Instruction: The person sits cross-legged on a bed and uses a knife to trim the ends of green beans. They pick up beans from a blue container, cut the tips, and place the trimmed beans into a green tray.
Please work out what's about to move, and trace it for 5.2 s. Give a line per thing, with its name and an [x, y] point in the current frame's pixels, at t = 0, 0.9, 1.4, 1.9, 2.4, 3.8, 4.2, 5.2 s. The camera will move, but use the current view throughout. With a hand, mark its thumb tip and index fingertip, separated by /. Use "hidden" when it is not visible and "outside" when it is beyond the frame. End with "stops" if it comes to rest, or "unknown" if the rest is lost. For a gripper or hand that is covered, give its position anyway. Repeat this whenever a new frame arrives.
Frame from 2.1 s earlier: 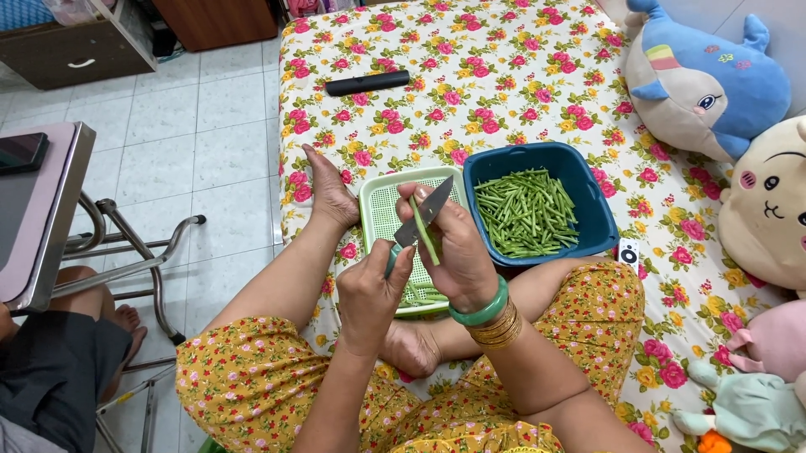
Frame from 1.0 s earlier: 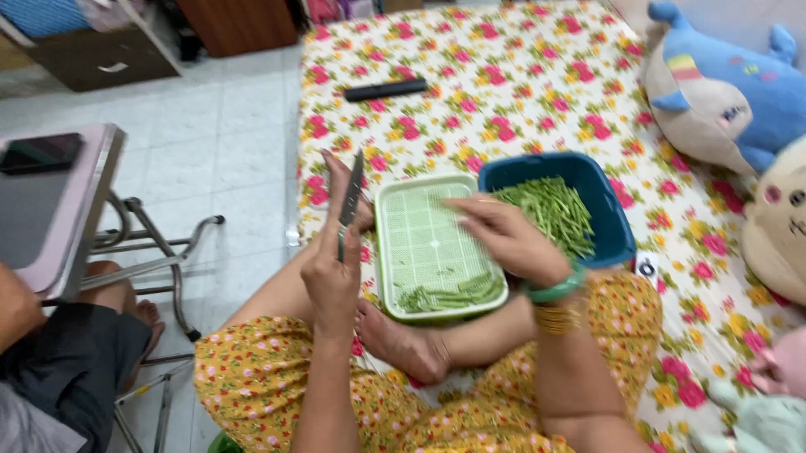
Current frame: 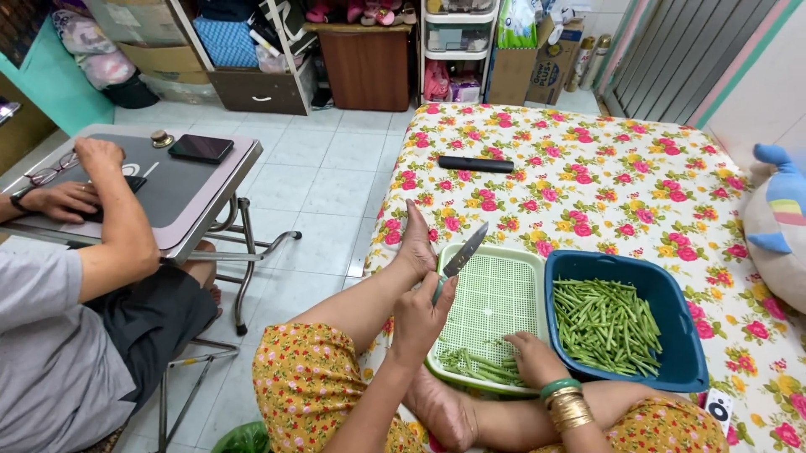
knife with teal handle: [457, 262] [464, 267] [463, 269] [457, 267] [468, 277] [530, 331] stops
green bean: hidden hidden hidden hidden [510, 299] [589, 282] [589, 283] [578, 290]
left hand: [452, 284]/[438, 298] [459, 288]/[444, 300] [458, 289]/[443, 302] [454, 287]/[440, 299] [463, 292]/[448, 307] [522, 351]/[502, 350] stops
right hand: [523, 354]/[503, 338] [538, 375]/[526, 373] [541, 381]/[525, 378] [530, 376]/[529, 377] [510, 317]/[510, 283] [608, 258]/[594, 241] [608, 261]/[595, 245] [596, 263]/[584, 242]

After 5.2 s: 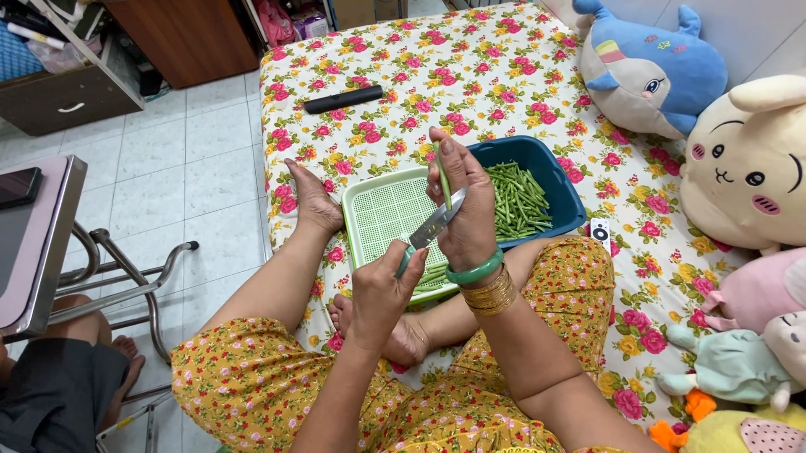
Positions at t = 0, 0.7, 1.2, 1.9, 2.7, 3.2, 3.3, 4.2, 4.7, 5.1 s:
knife with teal handle: [424, 233] [421, 226] [420, 228] [416, 225] [404, 222] [391, 216] [391, 215] [368, 207] [319, 200] [338, 205]
green bean: [443, 176] [429, 182] [430, 184] [426, 189] [410, 203] [399, 208] [399, 208] [378, 205] [483, 160] hidden
left hand: [423, 253]/[408, 265] [415, 251]/[403, 264] [418, 249]/[403, 262] [414, 248]/[400, 259] [403, 241]/[390, 258] [391, 236]/[379, 253] [390, 235]/[378, 252] [370, 223]/[361, 242] [324, 214]/[329, 245] [344, 218]/[341, 241]
right hand: [447, 144]/[434, 129] [439, 150]/[417, 140] [433, 156]/[416, 142] [432, 157]/[410, 149] [415, 173]/[394, 164] [402, 180]/[381, 172] [402, 180]/[381, 171] [379, 209]/[355, 187] [482, 170]/[479, 145] [531, 191]/[542, 172]

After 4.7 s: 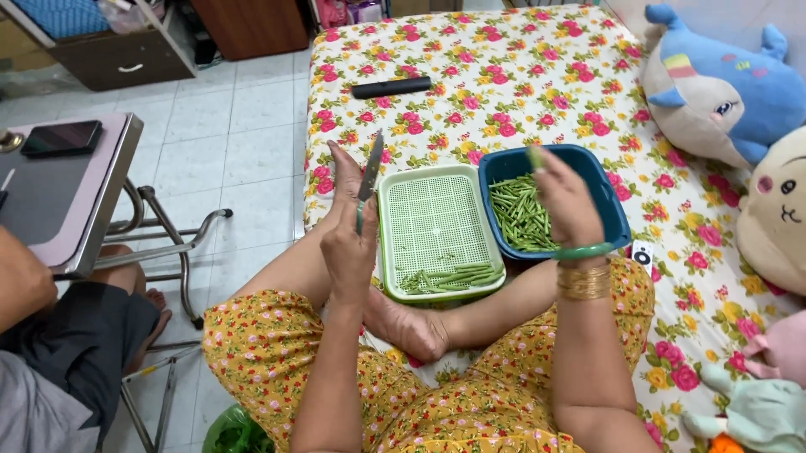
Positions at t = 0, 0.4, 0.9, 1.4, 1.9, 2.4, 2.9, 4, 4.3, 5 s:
knife with teal handle: [368, 184] [384, 191] [389, 191] [391, 193] [395, 194] [413, 206] [490, 252] [494, 251] stops
green bean: hidden hidden hidden hidden [475, 243] [489, 194] [529, 188] [543, 185] [547, 187] [547, 194]
left hand: [371, 199]/[370, 230] [389, 206]/[381, 227] [392, 208]/[378, 233] [395, 211]/[383, 232] [398, 214]/[385, 233] [414, 227]/[402, 244] [486, 275]/[465, 272] stops
right hand: [535, 174]/[534, 148] [575, 202]/[590, 184] [481, 273]/[454, 254] [477, 271]/[476, 269] [466, 249]/[466, 237] [493, 175]/[479, 148] [542, 161]/[520, 142] [557, 156]/[534, 135] [564, 160]/[543, 136] [565, 165]/[546, 139]

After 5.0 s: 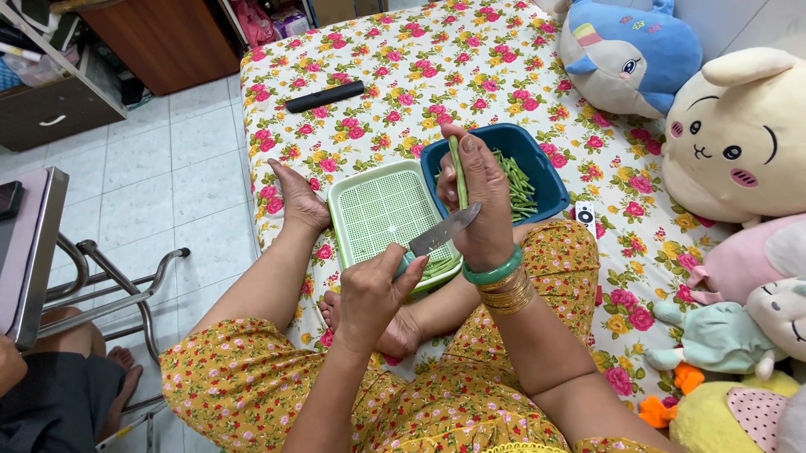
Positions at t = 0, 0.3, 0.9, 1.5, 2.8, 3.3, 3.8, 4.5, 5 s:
knife with teal handle: [431, 238] [432, 238] [427, 237] [416, 228] [409, 224] [407, 225] [370, 203] [297, 197] [304, 196]
green bean: [460, 172] [459, 173] [451, 178] [430, 189] [424, 202] [420, 214] [380, 193] [389, 197] hidden
left hand: [424, 263]/[403, 264] [427, 264]/[406, 266] [425, 261]/[405, 264] [414, 252]/[395, 258] [410, 248]/[385, 260] [408, 249]/[385, 260] [375, 224]/[352, 243] [313, 216]/[308, 232] [307, 221]/[302, 250]
right hand: [468, 143]/[448, 122] [465, 145]/[446, 124] [455, 148]/[435, 130] [434, 156]/[414, 140] [423, 164]/[404, 168] [421, 166]/[402, 183] [391, 199]/[373, 200] [402, 207]/[393, 205] [539, 172]/[542, 169]

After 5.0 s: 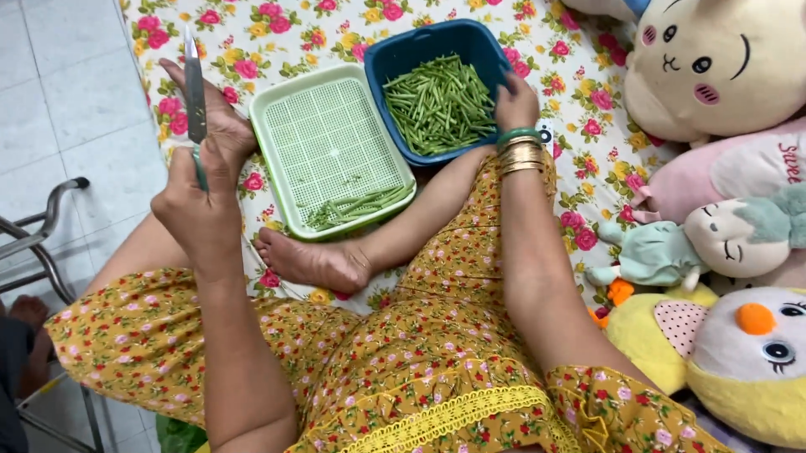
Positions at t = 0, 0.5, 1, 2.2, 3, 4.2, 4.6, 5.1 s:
knife with teal handle: [195, 111] [205, 168] [199, 156] [213, 109] [281, 119] [346, 128] stops
green bean: hidden hidden hidden [285, 152] [309, 60] [352, 25] [348, 43] [343, 49]
left hand: [205, 147]/[206, 186] [222, 148]/[222, 173] [211, 147]/[205, 155] [226, 123]/[225, 160] [284, 138]/[287, 167] [345, 151]/[331, 163] stops
right hand: [498, 82]/[502, 79] [491, 92]/[484, 88] [352, 200]/[357, 195] [291, 147]/[286, 147] [304, 42]/[294, 15] outside [347, 15]/outside [341, 22]/outside

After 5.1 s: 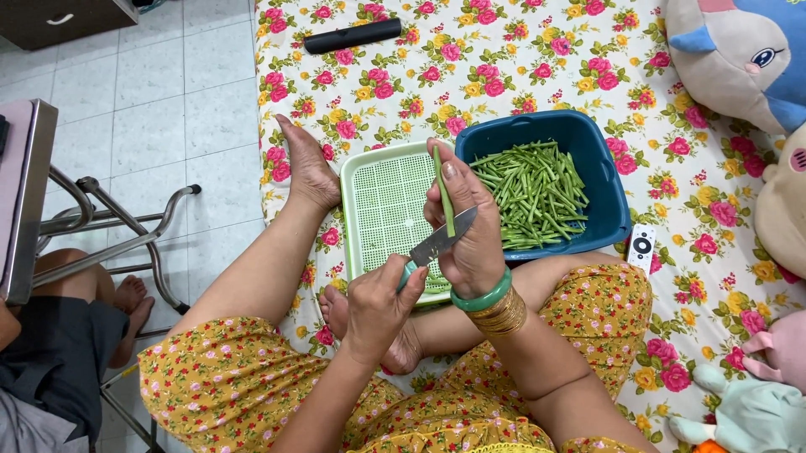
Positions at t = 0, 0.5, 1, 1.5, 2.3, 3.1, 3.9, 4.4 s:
knife with teal handle: [432, 245] [427, 242] [422, 240] [422, 236] [421, 238] [384, 219] [328, 200] [311, 202]
green bean: [443, 190] [435, 199] [430, 211] [434, 206] [432, 227] [399, 219] [374, 222] hidden
left hand: [424, 272]/[409, 275] [420, 266]/[406, 271] [413, 267]/[399, 269] [415, 263]/[398, 268] [413, 265]/[395, 266] [385, 248]/[373, 258] [328, 223]/[328, 245] [314, 234]/[312, 256]
right hand: [447, 170]/[438, 138] [439, 175]/[428, 144] [432, 185]/[416, 154] [433, 167]/[415, 144] [427, 176]/[407, 175] [410, 186]/[370, 184] [384, 221]/[352, 190] [564, 150]/[579, 132]

